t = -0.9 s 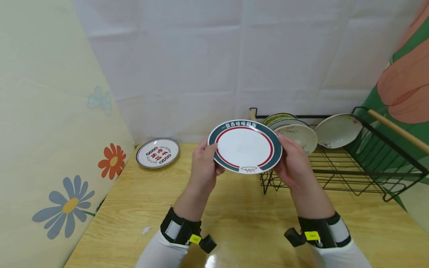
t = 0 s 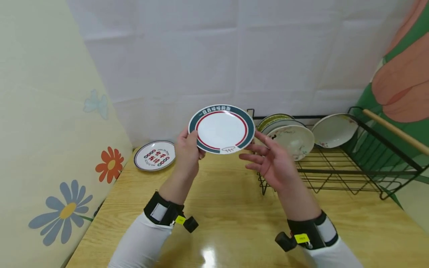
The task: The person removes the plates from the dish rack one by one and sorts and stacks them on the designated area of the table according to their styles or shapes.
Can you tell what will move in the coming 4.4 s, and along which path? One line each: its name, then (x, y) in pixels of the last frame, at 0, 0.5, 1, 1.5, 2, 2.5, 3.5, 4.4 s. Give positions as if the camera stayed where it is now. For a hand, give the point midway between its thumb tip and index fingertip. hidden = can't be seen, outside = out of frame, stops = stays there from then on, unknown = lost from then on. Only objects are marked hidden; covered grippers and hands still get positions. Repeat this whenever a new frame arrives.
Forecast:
white plate with teal and red rim: (221, 129) (174, 123) (153, 143) (152, 154) (154, 155) (155, 156) hidden (159, 154)
left hand: (206, 125) (163, 125) (142, 146) (140, 154) (142, 158) (143, 160) unknown
right hand: (267, 134) (236, 138) (207, 156) (197, 170) (196, 172) (197, 173) (198, 174) (198, 148)

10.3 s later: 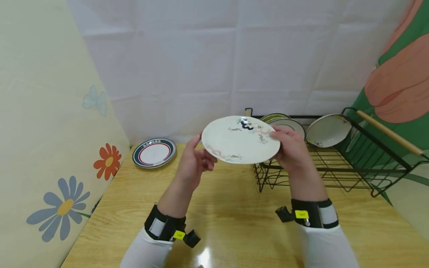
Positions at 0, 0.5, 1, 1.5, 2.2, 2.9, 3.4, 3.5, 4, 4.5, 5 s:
white plate with floral pattern: (241, 139) (231, 142) (229, 142) (230, 143) (227, 135) (194, 125) (167, 132) (162, 135) (153, 147) (149, 150) (148, 151)
left hand: (214, 135) (213, 136) (211, 139) (213, 141) (211, 136) (184, 129) (159, 138) (155, 141) (145, 152) (142, 155) (141, 157)
right hand: (274, 128) (268, 131) (265, 130) (267, 130) (266, 129) (248, 136) (231, 148) (228, 150) (216, 160) (212, 166) (212, 167)

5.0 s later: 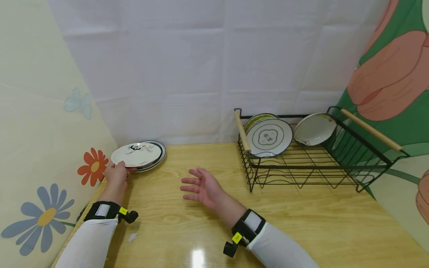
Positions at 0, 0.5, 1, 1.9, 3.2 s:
left hand: (129, 160) (130, 161) (134, 165) (129, 158) (193, 160)
right hand: (201, 169) (200, 170) (199, 171) (198, 172) (228, 119)

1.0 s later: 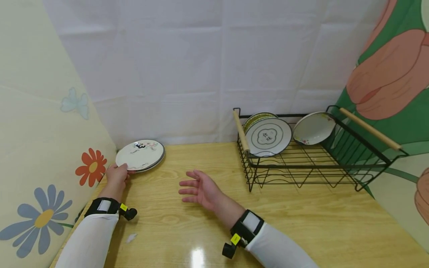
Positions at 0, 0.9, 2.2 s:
left hand: (133, 165) (128, 158) (192, 160)
right hand: (198, 171) (197, 172) (227, 118)

